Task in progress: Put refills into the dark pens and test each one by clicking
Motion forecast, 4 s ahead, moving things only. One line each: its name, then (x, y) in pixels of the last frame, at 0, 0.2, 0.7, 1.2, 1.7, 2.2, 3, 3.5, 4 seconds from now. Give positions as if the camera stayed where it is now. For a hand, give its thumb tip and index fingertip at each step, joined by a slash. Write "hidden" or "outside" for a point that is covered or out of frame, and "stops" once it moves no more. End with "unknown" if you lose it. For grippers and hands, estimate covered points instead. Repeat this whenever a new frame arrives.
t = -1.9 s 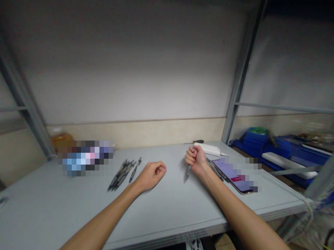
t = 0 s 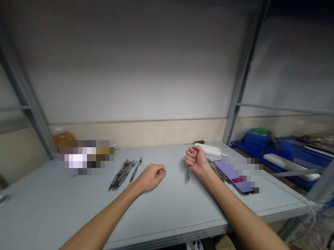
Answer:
dark click pen: (190, 167) (190, 165) (186, 165) hidden hidden hidden hidden (209, 169) (209, 169)
dark click pen: (136, 169) (136, 169) (136, 169) (136, 169) (136, 169) hidden hidden (158, 169) (164, 165)
left hand: (165, 172)/(165, 178) (165, 172)/(165, 178) (166, 173)/(165, 177) (165, 173)/(166, 178) (161, 169)/(162, 172) (155, 166)/(155, 168) (138, 165)/(141, 164) (156, 168)/(160, 166) (162, 167)/(162, 167)
right hand: (191, 147)/(194, 151) (190, 144)/(191, 151) (183, 150)/(180, 151) (198, 159)/(198, 158) (202, 157)/(201, 156) (204, 157)/(199, 154) (186, 160)/(183, 157) (176, 167)/(173, 162) (171, 162)/(170, 167)

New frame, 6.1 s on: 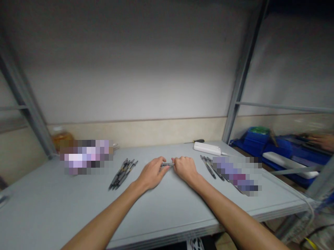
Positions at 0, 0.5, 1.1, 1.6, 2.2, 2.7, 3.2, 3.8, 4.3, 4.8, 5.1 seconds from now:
dark click pen: (169, 165) (168, 165) (165, 160) (164, 158) (166, 154) (165, 155) (164, 151) (164, 150) (165, 154) stops
left hand: (167, 166)/(166, 165) (164, 161)/(160, 173) (160, 156)/(158, 164) (153, 153)/(151, 163) (158, 155)/(157, 153) (157, 155)/(156, 155) (151, 150)/(150, 159) (149, 149)/(149, 158) (154, 152)/(153, 161) (157, 156)/(156, 156) (156, 155)/(155, 156)
right hand: (173, 159)/(177, 164) (172, 158)/(176, 163) (170, 161)/(174, 160) (171, 159)/(172, 159) (174, 155)/(175, 152) (174, 153)/(174, 156) (177, 152)/(177, 149) (180, 150)/(179, 148) (174, 155)/(173, 153) (176, 149)/(175, 161) (175, 152)/(176, 160)

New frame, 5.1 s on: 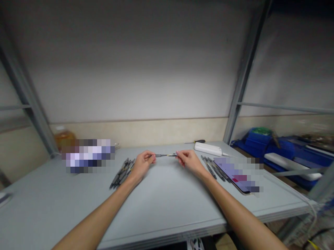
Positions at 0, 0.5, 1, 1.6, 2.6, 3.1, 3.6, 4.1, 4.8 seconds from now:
dark click pen: (165, 155) (166, 157) (166, 158) (168, 157) (194, 162) (195, 162) (193, 162) (193, 160) (191, 159)
left hand: (157, 155)/(156, 156) (158, 155)/(156, 156) (158, 156)/(155, 158) (164, 161)/(164, 161) (166, 170)/(167, 172) (165, 171)/(165, 175) stops
right hand: (176, 151)/(177, 160) (175, 152)/(177, 164) (173, 158)/(172, 161) (180, 149)/(180, 155) (199, 141)/(201, 150) (198, 143)/(201, 150) (198, 143)/(199, 149) (195, 142)/(196, 149) (188, 158)/(187, 160)

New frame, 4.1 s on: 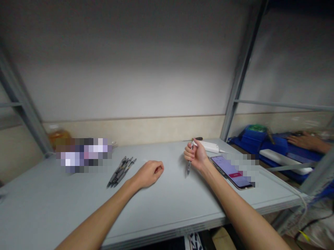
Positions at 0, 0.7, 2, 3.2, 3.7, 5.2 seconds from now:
dark click pen: (190, 158) (188, 157) hidden (203, 163) stops
dark click pen: (127, 169) (127, 169) hidden (169, 162) (168, 165) (164, 154)
left hand: (162, 170)/(162, 174) (162, 170)/(162, 174) (135, 164)/(140, 161) (169, 165)/(166, 162) (166, 163)/(164, 174) (154, 151)/(153, 161)
right hand: (192, 140)/(193, 147) (185, 156)/(184, 157) (184, 158)/(181, 153) (168, 157)/(174, 170) (170, 157)/(173, 163) (171, 155)/(170, 155)

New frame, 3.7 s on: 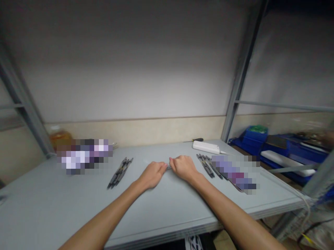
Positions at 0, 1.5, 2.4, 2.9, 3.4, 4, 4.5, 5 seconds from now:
dark click pen: (169, 167) (165, 155) (164, 153) (163, 149) (163, 149) (165, 156) stops
left hand: (167, 164)/(164, 175) (155, 152)/(154, 162) (152, 149)/(150, 160) (146, 146)/(143, 156) unknown
right hand: (170, 159)/(174, 165) (171, 157)/(171, 156) (173, 154)/(172, 150) (178, 150)/(177, 148) (176, 151)/(176, 149) (172, 156)/(171, 157) (173, 155)/(172, 151) (173, 154)/(173, 156)

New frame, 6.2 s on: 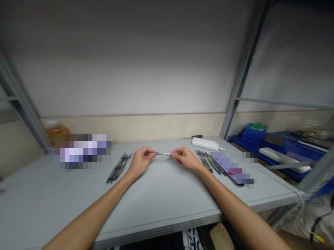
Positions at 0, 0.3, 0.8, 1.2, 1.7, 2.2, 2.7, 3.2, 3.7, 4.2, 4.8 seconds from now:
dark click pen: (163, 154) (163, 151) (163, 153) (172, 155) (177, 153) (179, 153) (183, 152) (183, 151) (184, 153) (188, 154) (193, 155)
dark click pen: hidden hidden hidden hidden (125, 164) (128, 163) (132, 162) (135, 161) (135, 158) (136, 158) (145, 152)
left hand: (156, 154)/(156, 154) (156, 153)/(156, 152) (157, 153)/(156, 154) (167, 162)/(166, 164) (164, 157)/(162, 159) (137, 157)/(134, 151) (134, 159)/(136, 156) (139, 156)/(138, 152) (139, 158)/(141, 148) (136, 161)/(142, 155) (145, 154)/(148, 151)
right hand: (171, 154)/(172, 158) (172, 151)/(170, 152) (171, 152)/(172, 157) (177, 143)/(174, 145) (181, 132)/(179, 141) (180, 133)/(183, 139) (183, 133)/(186, 139) (181, 134)/(179, 138) (187, 152)/(185, 144) (190, 152)/(187, 153) (177, 159)/(175, 158)

